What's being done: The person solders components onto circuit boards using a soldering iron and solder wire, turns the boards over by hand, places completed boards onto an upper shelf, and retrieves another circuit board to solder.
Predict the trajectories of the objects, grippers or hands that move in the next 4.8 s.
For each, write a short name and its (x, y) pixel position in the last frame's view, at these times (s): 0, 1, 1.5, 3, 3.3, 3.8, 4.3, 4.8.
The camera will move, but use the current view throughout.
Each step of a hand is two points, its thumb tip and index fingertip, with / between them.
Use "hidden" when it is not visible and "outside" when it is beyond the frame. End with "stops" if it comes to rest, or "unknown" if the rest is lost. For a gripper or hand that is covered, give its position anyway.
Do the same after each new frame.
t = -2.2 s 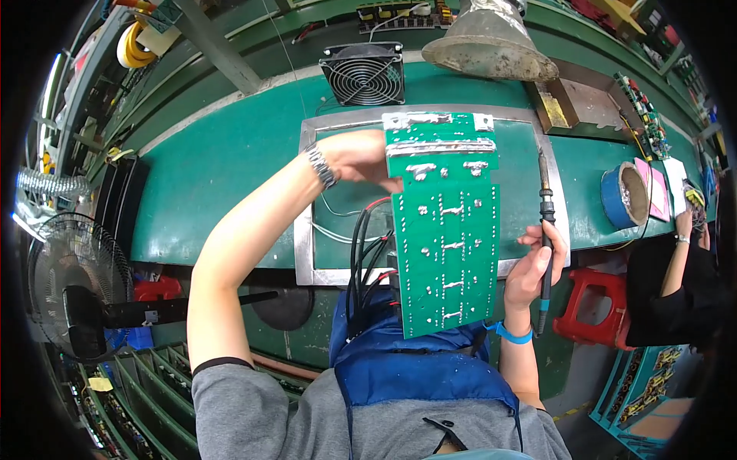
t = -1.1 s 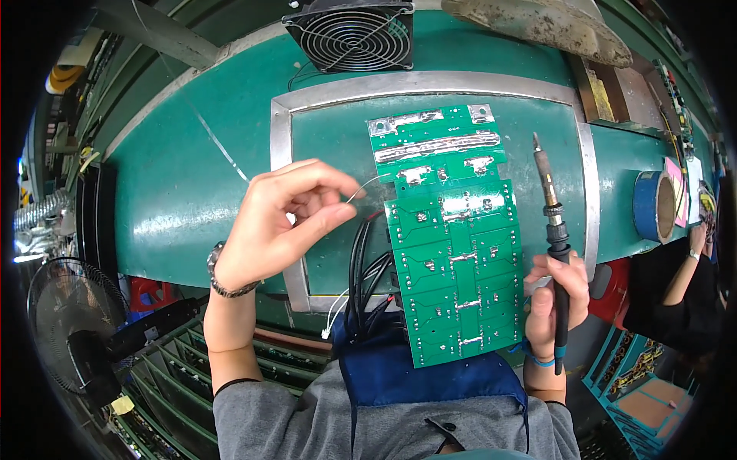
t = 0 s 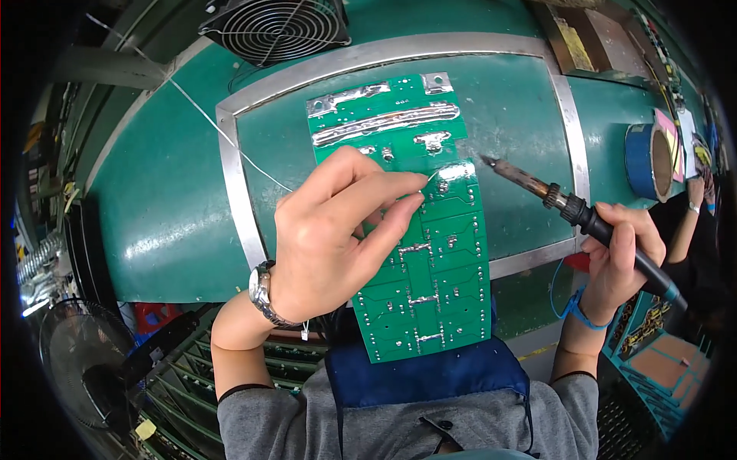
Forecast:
soldering iron: (587, 221) (589, 233) (587, 256) (581, 307) (577, 324) (576, 341) (587, 328) (586, 335)
solder wire: (244, 158) (268, 164) (278, 180) (304, 223) (303, 235) (308, 258) (317, 263) (292, 286)
left hand: (406, 203)/(419, 182) (422, 225)/(446, 209) (429, 247)/(455, 231) (434, 298)/(464, 285) (436, 313)/(469, 302) (432, 336)/(468, 320) (421, 292)/(466, 279) (433, 365)/(457, 357)
right hand: (624, 222)/(605, 208) (624, 214)/(595, 213) (623, 240)/(594, 238) (610, 301)/(589, 292) (604, 318)/(584, 306) (600, 339)/(583, 324) (623, 341)/(597, 314) (624, 347)/(604, 325)

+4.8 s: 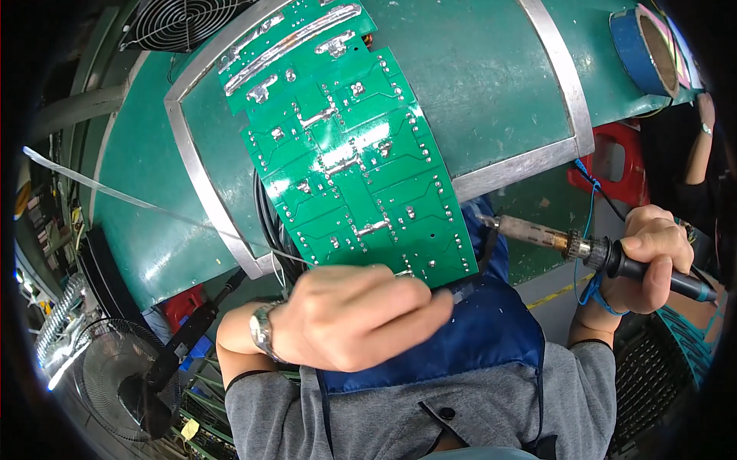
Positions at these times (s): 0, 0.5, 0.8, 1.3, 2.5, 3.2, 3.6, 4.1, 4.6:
soldering iron: (605, 256) (580, 281) (579, 285) (608, 241) (520, 152) (533, 185) (552, 208) (533, 220) (538, 248)
solder wire: (219, 231) (253, 239) (255, 242) (187, 160) (190, 116) (197, 123) (204, 120) (208, 136) (213, 152)
left hand: (408, 309)/(431, 296) (406, 293)/(438, 281) (409, 296)/(440, 281) (362, 218)/(384, 199) (338, 108)/(342, 85) (352, 131)/(365, 110) (358, 151)/(370, 128) (369, 159)/(385, 137) (382, 185)/(397, 166)
right hand: (659, 271)/(627, 241) (621, 297)/(599, 262) (616, 306)/(597, 271) (654, 275)/(628, 228) (557, 170)/(545, 128) (560, 205)/(559, 172) (596, 236)/(581, 198) (559, 250)/(561, 209) (569, 276)/(566, 238)

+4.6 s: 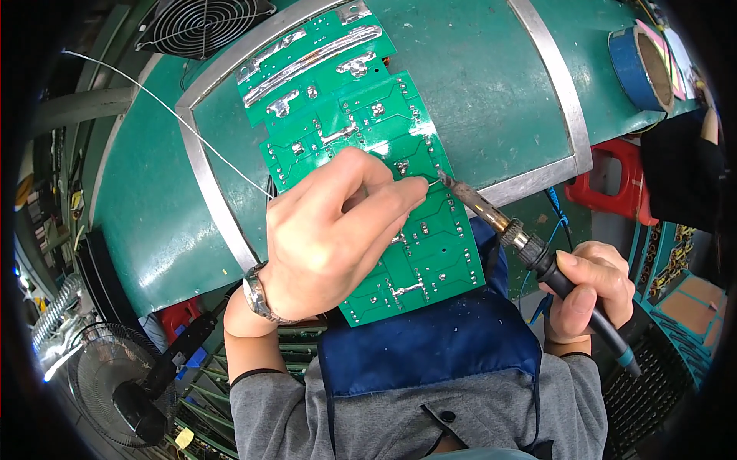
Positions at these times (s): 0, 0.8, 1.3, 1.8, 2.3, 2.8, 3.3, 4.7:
soldering iron: (544, 262) (538, 299) (547, 311) (556, 326) (544, 337) (549, 341) (569, 328) (618, 144)
solder wire: (230, 166) (243, 195) (248, 227) (252, 274) (267, 262) (276, 265) (265, 225) (182, 181)
left hand: (397, 204)/(413, 187) (405, 234)/(427, 216) (408, 259)/(427, 248) (424, 320)/(442, 312) (421, 282)/(440, 270) (428, 299)/(451, 294) (406, 276)/(428, 270) (286, 170)/(280, 159)
right hand: (572, 287)/(568, 252) (562, 329)/(563, 292) (573, 338)/(570, 302) (583, 354)/(580, 317) (564, 360)/(564, 328) (575, 368)/(571, 333) (596, 357)/(588, 324) (692, 190)/(652, 128)

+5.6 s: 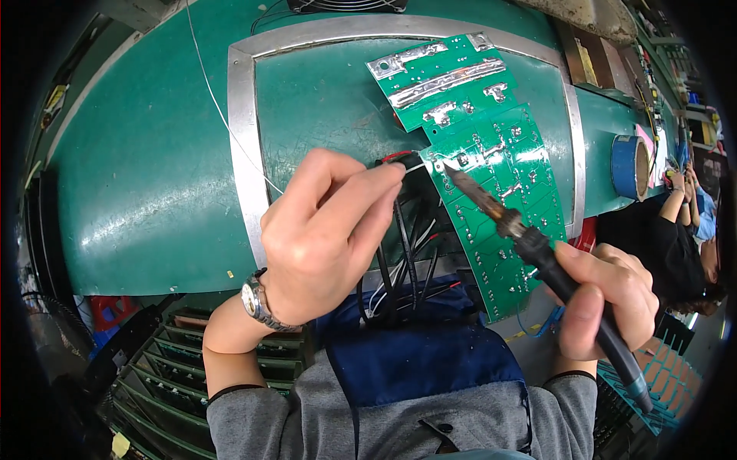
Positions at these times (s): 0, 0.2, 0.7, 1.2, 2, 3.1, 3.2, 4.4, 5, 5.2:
soldering iron: (548, 264) (546, 279) (547, 307) (551, 316) (541, 343) (549, 364) (548, 367) (572, 351) (545, 249) (539, 249)
solder wire: (248, 159) (265, 167) (272, 185) (281, 195) (314, 200) (326, 245) (326, 245) (331, 227) (270, 161) (271, 160)
left hand: (389, 188)/(399, 170) (400, 204)/(416, 189) (406, 230)/(424, 213) (417, 247)/(432, 235) (435, 271)/(457, 261) (440, 298)/(459, 291) (440, 303)/(460, 297) (423, 270)/(440, 261) (397, 191)/(402, 177) (401, 190)/(410, 175)
right hand: (568, 285)/(570, 246) (571, 298)/(571, 264) (563, 330)/(570, 287) (565, 347)/(572, 308) (555, 370)/(561, 338) (563, 387)/(568, 361) (562, 391)/(566, 365) (594, 394)/(594, 352) (579, 263)/(565, 229) (568, 262)/(560, 232)

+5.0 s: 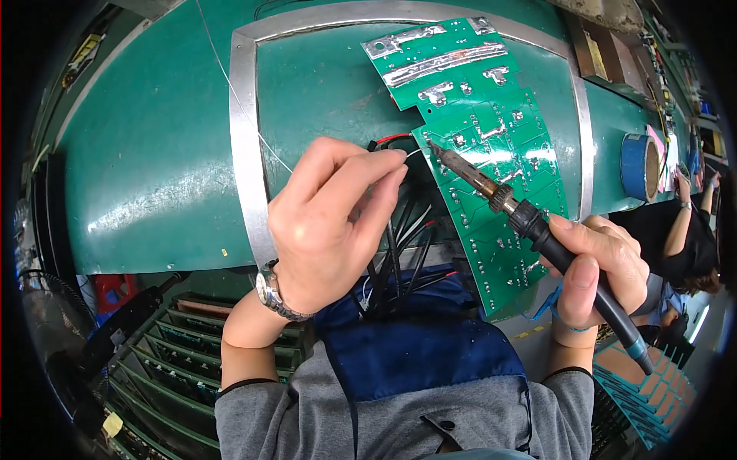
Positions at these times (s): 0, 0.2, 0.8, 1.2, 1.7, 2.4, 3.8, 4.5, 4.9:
soldering iron: (541, 236) (535, 235) (542, 264) (551, 273) (542, 291) (552, 315) (539, 344) (540, 359) (547, 365)
solder wire: (263, 140) (265, 140) (278, 146) (281, 147) (280, 168) (306, 177) (303, 221) (326, 227) (321, 232)
left hand: (389, 173)/(394, 157) (393, 172)/(402, 155) (409, 192)/(419, 176) (408, 202)/(418, 185) (421, 222)/(435, 207) (426, 252)/(446, 240) (431, 285)/(454, 277) (436, 300)/(466, 295) (444, 314)/(464, 310)
right hand: (577, 252)/(563, 215) (565, 251)/(558, 219) (572, 294)/(564, 250) (580, 304)/(572, 261) (566, 324)/(564, 282) (575, 346)/(569, 311) (554, 371)/(554, 343) (547, 403)/(555, 361) (551, 410)/(559, 367)

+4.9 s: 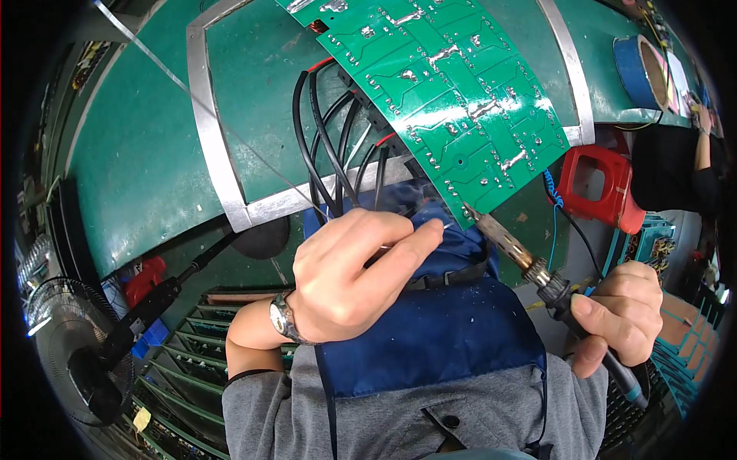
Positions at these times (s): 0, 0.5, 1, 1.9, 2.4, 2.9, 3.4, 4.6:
soldering iron: (560, 299) (545, 312) (636, 239) (560, 301) (622, 283) (675, 143) (673, 139) (651, 143)
solder wire: (253, 154) (271, 141) (249, 115) (274, 127) (250, 105) (233, 84) (239, 56) (258, 65)
left hand: (417, 240)/(433, 226) (436, 241)/(448, 230) (408, 222)/(408, 207) (425, 243)/(438, 230) (410, 237)/(418, 219) (401, 212)/(404, 191) (388, 181)/(393, 152) (399, 189)/(401, 161)
right hand: (571, 368)/(578, 302) (550, 373)/(563, 316) (662, 269)/(661, 226) (569, 362)/(575, 303) (633, 343)/(643, 280) (675, 127)/(674, 118) (683, 140)/(679, 126) (671, 159)/(661, 135)

